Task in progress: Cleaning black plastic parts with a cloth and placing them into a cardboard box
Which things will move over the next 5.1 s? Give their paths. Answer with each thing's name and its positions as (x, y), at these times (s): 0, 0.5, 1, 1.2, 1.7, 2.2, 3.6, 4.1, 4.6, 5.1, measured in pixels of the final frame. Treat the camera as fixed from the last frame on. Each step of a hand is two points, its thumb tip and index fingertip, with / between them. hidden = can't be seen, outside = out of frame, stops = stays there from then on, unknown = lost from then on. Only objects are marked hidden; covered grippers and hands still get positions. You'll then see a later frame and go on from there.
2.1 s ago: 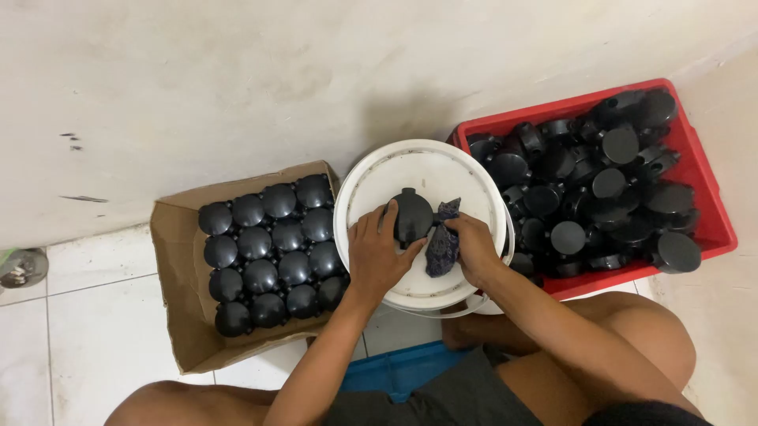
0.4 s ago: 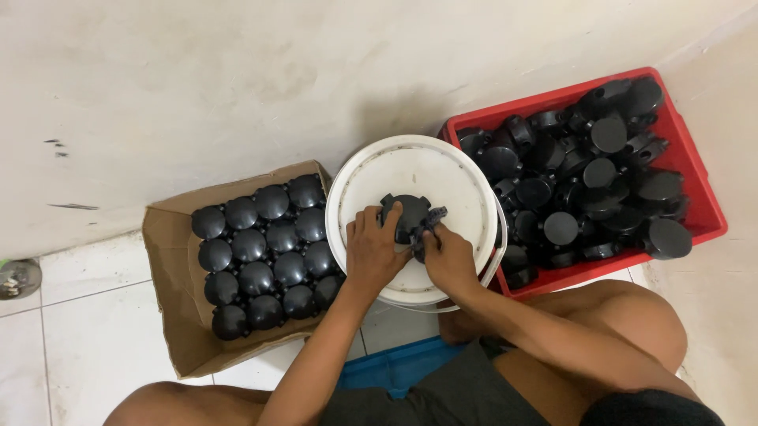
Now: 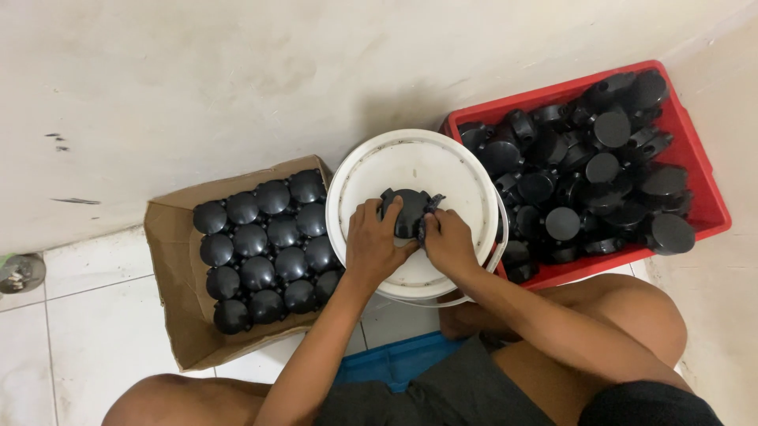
round black plastic junction box: (407, 212) (407, 211) (411, 209) (411, 209) (395, 197) (401, 201) (401, 215) stops
dark blue patterned cloth: (430, 215) (428, 234) (434, 233) (450, 209) (436, 217) (429, 229) (442, 199) (428, 194) (422, 188) (437, 203)
left hand: (413, 242)/(399, 200) (410, 240)/(395, 199) (408, 240)/(401, 197) (417, 237)/(399, 196) (411, 221)/(377, 189) (411, 228)/(388, 194) (416, 237)/(399, 201) (414, 236)/(398, 199) (417, 243)/(404, 198) (411, 246)/(408, 200)
right hand: (431, 213)/(426, 229) (430, 245)/(430, 254) (440, 237)/(437, 238) (449, 192)/(445, 194) (433, 215)/(430, 223) (421, 214)/(419, 225) (428, 209)/(434, 227) (432, 228)/(423, 202) (414, 203)/(414, 212) (441, 206)/(449, 222)

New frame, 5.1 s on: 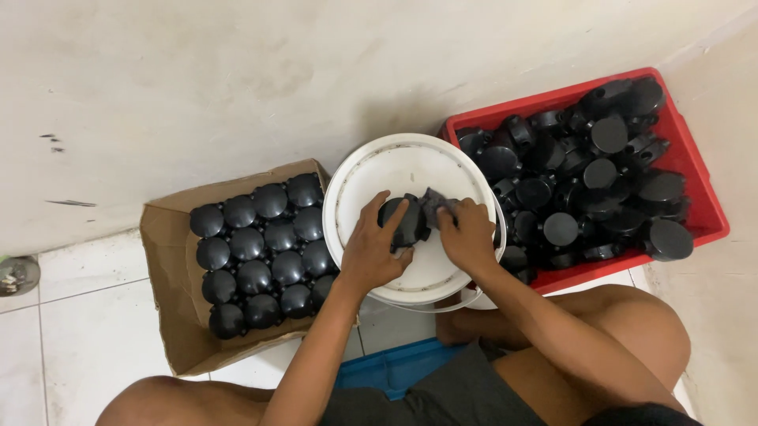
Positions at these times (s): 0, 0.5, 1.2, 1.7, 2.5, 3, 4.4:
dark blue patterned cloth: (436, 207) (430, 208) (431, 201) (418, 200) (417, 199) (400, 193) (448, 193)
left hand: (409, 251)/(406, 204) (392, 249)/(409, 207) (403, 239)/(409, 214) (401, 238)/(408, 213) (407, 232)/(407, 215) (403, 230)/(407, 214) (410, 229)/(404, 194)
right hand: (440, 210)/(448, 226) (428, 214)/(436, 215) (428, 206)/(437, 211) (414, 207)/(416, 198) (427, 188)/(425, 209) (413, 181)/(405, 189) (463, 183)/(452, 188)

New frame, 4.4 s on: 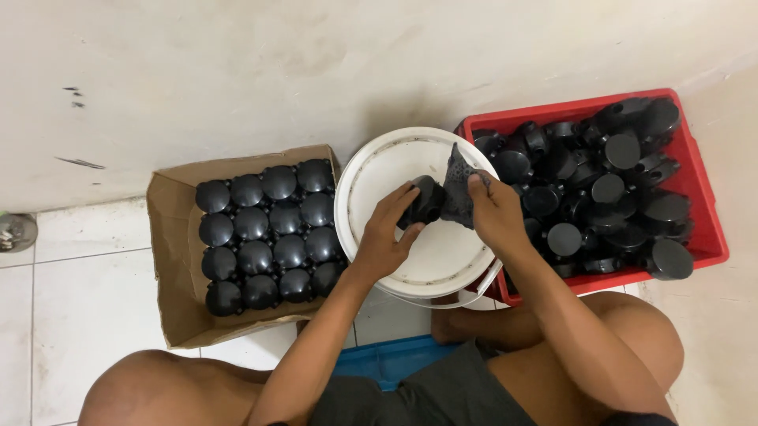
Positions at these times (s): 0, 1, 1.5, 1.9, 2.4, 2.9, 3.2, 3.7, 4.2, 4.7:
round black plastic junction box: (423, 201) (408, 201) (408, 196) (407, 199) (402, 202) (403, 204) (412, 199) (416, 200) (409, 188) (388, 174)
dark blue patterned cloth: (462, 189) (423, 190) (433, 183) (425, 176) (416, 180) (420, 189) (433, 177) (442, 182) (446, 194) (446, 194)
left hand: (421, 222)/(419, 187) (423, 230)/(401, 176) (424, 220)/(399, 174) (424, 220)/(401, 174) (420, 223)/(396, 177) (420, 224)/(397, 179) (429, 221)/(402, 178) (429, 222)/(399, 178) (401, 201)/(394, 182) (365, 193)/(358, 175)
right hand: (478, 181)/(466, 185) (418, 227)/(415, 191) (424, 209)/(424, 179) (419, 211)/(414, 177) (412, 220)/(406, 183) (414, 233)/(412, 193) (423, 209)/(422, 174) (455, 201)/(450, 181) (430, 206)/(438, 189) (416, 182)/(420, 170)

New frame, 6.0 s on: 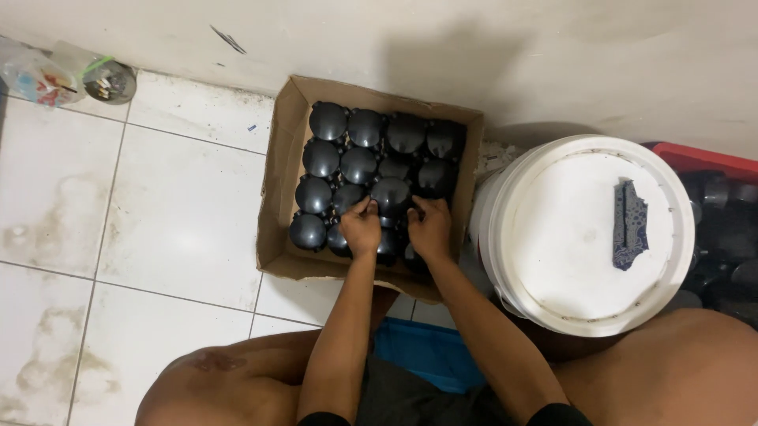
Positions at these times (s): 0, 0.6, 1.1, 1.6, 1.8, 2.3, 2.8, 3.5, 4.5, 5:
round black plastic junction box: (391, 195) (394, 174) (399, 167) (415, 176) stops
left hand: (374, 202)/(369, 196) (379, 180)/(373, 175) (383, 176)/(377, 170) (404, 157)/(397, 143) (462, 138)/(465, 130) outside outside outside/(738, 234) outside (719, 236)/(703, 216)
right hand: (413, 209)/(415, 197) (404, 188)/(414, 173) (401, 190)/(410, 174) (436, 174)/(443, 148) (502, 164)/(513, 129) outside outside (752, 269)/outside outside outside

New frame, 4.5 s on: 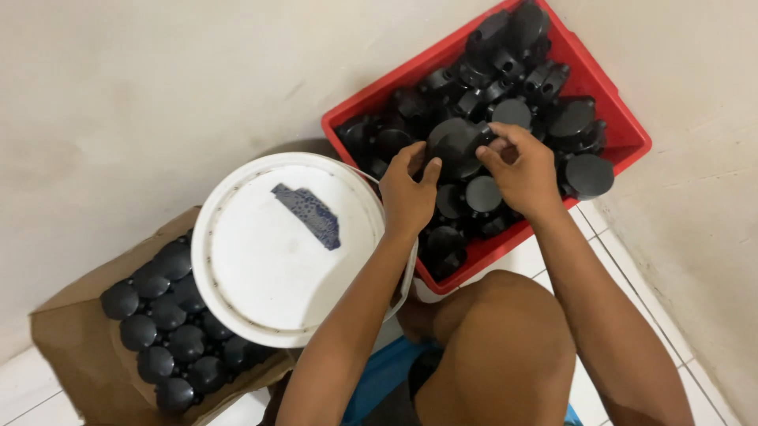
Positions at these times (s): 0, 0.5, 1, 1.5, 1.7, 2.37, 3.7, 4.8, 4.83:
dark blue patterned cloth: (309, 214) (309, 214) (309, 214) (308, 213) (310, 213) (320, 195) (286, 258) stops
round black plastic junction box: (456, 147) (292, 211) (239, 252) (242, 272) (233, 278) (242, 275) stops
left hand: (436, 158)/(423, 143) (272, 215)/(266, 203) (219, 265)/(217, 254) (232, 283)/(223, 268) (241, 287)/(204, 258) (277, 298)/(216, 246) (252, 291)/(201, 239) (268, 287)/(205, 239) (269, 288)/(204, 239)
right hand: (482, 149)/(490, 127) (322, 193)/(313, 178) (259, 208)/(270, 224) (294, 201)/(288, 193) (299, 213)/(304, 200) (317, 184)/(323, 182) (273, 324)/(265, 271) (265, 330)/(259, 281) (269, 321)/(264, 272)

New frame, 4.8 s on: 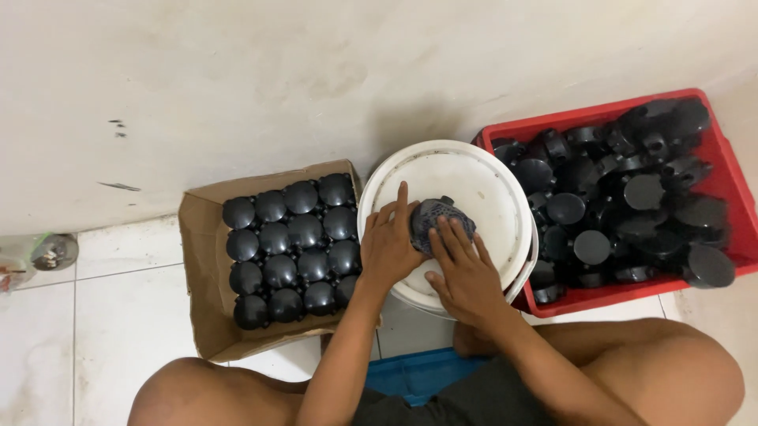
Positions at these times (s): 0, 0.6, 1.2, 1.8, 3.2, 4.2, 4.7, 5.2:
dark blue patterned cloth: (442, 224) (444, 219) (450, 218) (440, 221) (441, 212) (443, 206) (437, 208) (434, 216)
left hand: (433, 243)/(405, 182) (432, 248)/(410, 182) (429, 245)/(409, 181) (429, 241)/(408, 182) (431, 245)/(410, 184) (423, 244)/(411, 187) (416, 240)/(410, 186) (433, 244)/(410, 185)
right hand: (425, 269)/(432, 228) (429, 268)/(434, 226) (428, 269)/(436, 227) (422, 269)/(428, 228) (435, 221)/(453, 196) (431, 223)/(445, 193) (417, 241)/(425, 205) (434, 241)/(443, 205)

